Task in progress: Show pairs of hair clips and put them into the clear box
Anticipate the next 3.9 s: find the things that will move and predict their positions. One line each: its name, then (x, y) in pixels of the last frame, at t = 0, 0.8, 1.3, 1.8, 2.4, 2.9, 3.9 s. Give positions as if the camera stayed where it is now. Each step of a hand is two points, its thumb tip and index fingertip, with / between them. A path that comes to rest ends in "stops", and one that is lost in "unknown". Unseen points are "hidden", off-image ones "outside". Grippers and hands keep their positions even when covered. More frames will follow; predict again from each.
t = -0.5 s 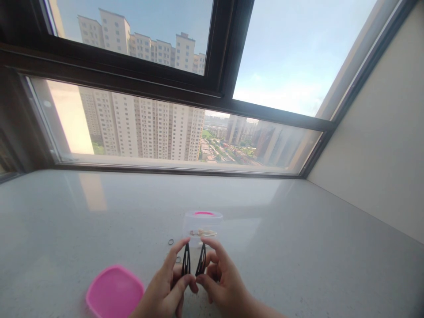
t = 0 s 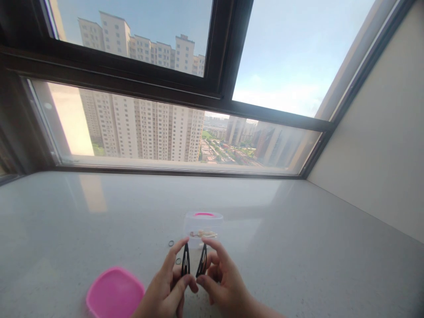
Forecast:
black snap hair clip: (202, 261) (200, 264) (208, 254) (205, 256) (204, 256) (208, 252) (200, 264)
right hand: (195, 281)/(202, 242) (195, 285)/(199, 243) (201, 272)/(210, 235) (199, 274)/(206, 234) (200, 276)/(204, 236) (204, 268)/(210, 233) (196, 285)/(200, 243)

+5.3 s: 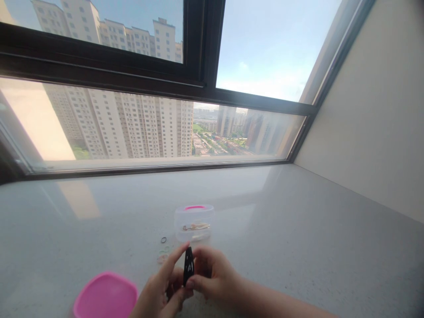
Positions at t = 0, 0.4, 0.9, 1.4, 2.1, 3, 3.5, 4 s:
black snap hair clip: (188, 265) (188, 266) (190, 266) (190, 272) (184, 276) (187, 261) (188, 261) (195, 236)
black snap hair clip: (191, 265) (191, 265) (192, 265) (193, 271) (185, 276) (189, 260) (188, 260) (196, 235)
left hand: (187, 281)/(186, 244) (186, 278)/(189, 244) (188, 281)/(192, 246) (189, 289)/(191, 250) (177, 264)/(179, 271) (179, 261)/(179, 262) (177, 259)/(178, 258) (174, 262)/(177, 261)
right hand: (184, 288)/(182, 265) (182, 289)/(184, 281) (182, 290)/(185, 287) (187, 297)/(190, 297) (189, 285)/(194, 289) (193, 261)/(197, 266) (196, 262)/(201, 266) (205, 239)/(207, 247)

